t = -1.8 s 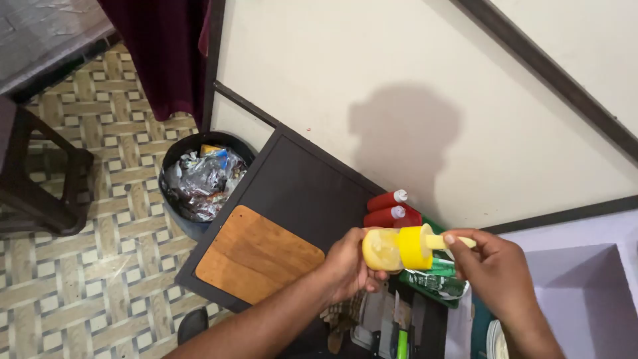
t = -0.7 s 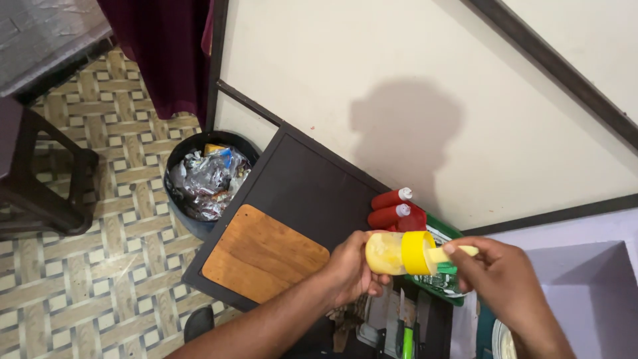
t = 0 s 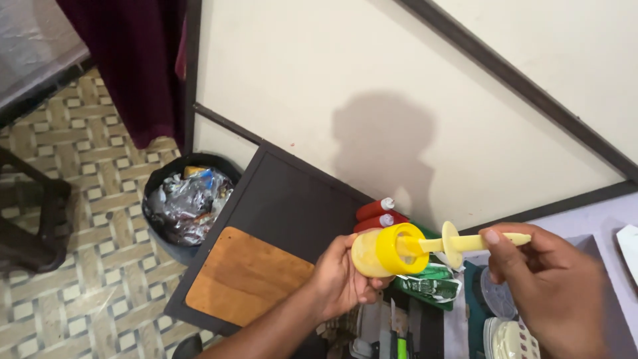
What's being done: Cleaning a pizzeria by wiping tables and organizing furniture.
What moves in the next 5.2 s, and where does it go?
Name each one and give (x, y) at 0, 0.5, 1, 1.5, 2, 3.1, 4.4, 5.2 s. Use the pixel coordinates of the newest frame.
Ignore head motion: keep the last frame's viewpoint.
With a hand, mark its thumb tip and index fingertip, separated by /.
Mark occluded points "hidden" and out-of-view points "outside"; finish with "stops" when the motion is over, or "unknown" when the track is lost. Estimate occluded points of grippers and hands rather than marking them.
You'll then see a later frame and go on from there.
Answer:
clear butter jar with yellow rim: (388, 251) (392, 253) (398, 280) (399, 293) (388, 278) (393, 287) (499, 231) outside
pale yellow basting brush with lid disc: (453, 244) (447, 248) (447, 300) (449, 302) (439, 276) (462, 297) (545, 224) outside
left hand: (357, 236)/(389, 239) (362, 235)/(392, 236) (370, 251)/(398, 253) (372, 257)/(401, 268) (354, 240)/(393, 268) (374, 247)/(411, 277) (456, 202)/(504, 223) outside
right hand: (488, 237)/(489, 232) (480, 247)/(479, 239) (488, 332)/(470, 305) (484, 305)/(474, 303) (468, 288)/(466, 272) (487, 311)/(486, 302) (501, 245)/(520, 203) outside

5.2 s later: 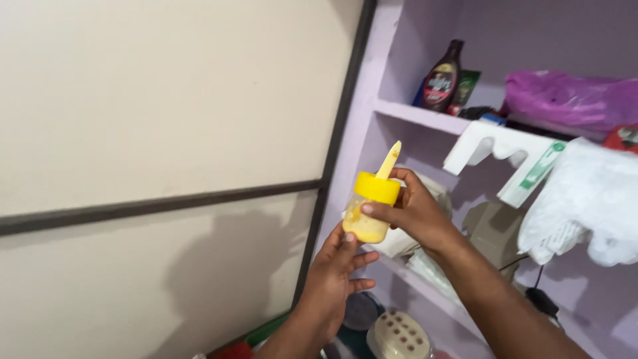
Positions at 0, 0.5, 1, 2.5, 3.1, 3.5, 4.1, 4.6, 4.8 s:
clear butter jar with yellow rim: (371, 207) (423, 126) (565, 326) outside outside outside hidden hidden hidden
pale yellow basting brush with lid disc: (383, 174) (435, 98) (578, 304) outside outside outside hidden hidden hidden
left hand: (351, 236)/(357, 222) (373, 225)/(364, 215) (487, 321)/(489, 320) outside outside unknown
right hand: (367, 207)/(379, 176) (419, 129)/(431, 102) (563, 335)/(561, 287) outside outside unknown

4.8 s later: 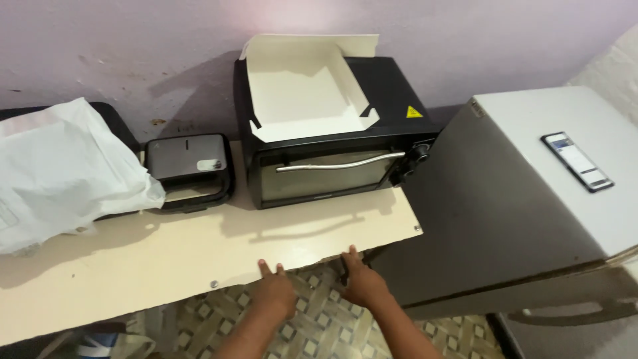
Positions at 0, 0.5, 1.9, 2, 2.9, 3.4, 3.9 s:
left hand: (292, 314)/(275, 264) (304, 324)/(279, 270) (301, 304)/(284, 294) (317, 313)/(304, 294) outside outside outside
right hand: (344, 296)/(346, 254) (352, 291)/(348, 257) (391, 307)/(397, 265) (430, 330)/(444, 291) outside outside outside

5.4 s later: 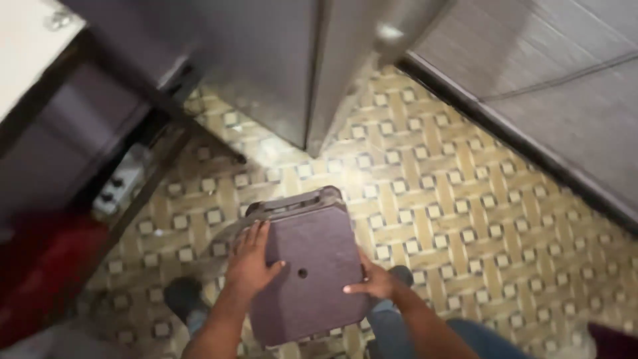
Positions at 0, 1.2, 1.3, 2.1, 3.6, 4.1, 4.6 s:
left hand: (286, 260)/(268, 219) (205, 270)/(202, 257) (200, 271)/(197, 257) outside outside outside outside
right hand: (346, 289)/(351, 241) (210, 274)/(205, 262) (210, 274)/(205, 262) outside outside outside outside

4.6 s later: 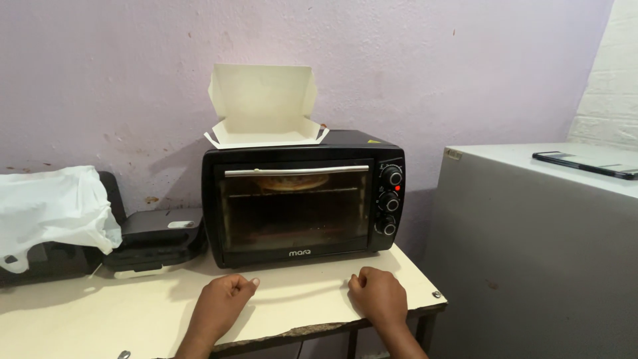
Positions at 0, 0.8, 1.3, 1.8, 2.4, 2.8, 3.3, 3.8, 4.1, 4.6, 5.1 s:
left hand: (256, 283)/(247, 303) (255, 283)/(247, 303) (256, 284)/(247, 306) (255, 286)/(247, 306) (255, 286)/(246, 306) (255, 286)/(245, 307) (256, 287)/(247, 307) (255, 288)/(245, 307) (251, 289)/(242, 292) (245, 287)/(240, 291) (247, 289)/(242, 298)
right hand: (354, 279)/(360, 292) (353, 280)/(360, 292) (354, 280)/(360, 293) (354, 281)/(360, 293) (353, 282)/(360, 294) (353, 282)/(360, 294) (354, 284)/(360, 295) (347, 285)/(358, 293) (320, 295)/(325, 274) (335, 286)/(340, 284) (333, 283)/(356, 302)

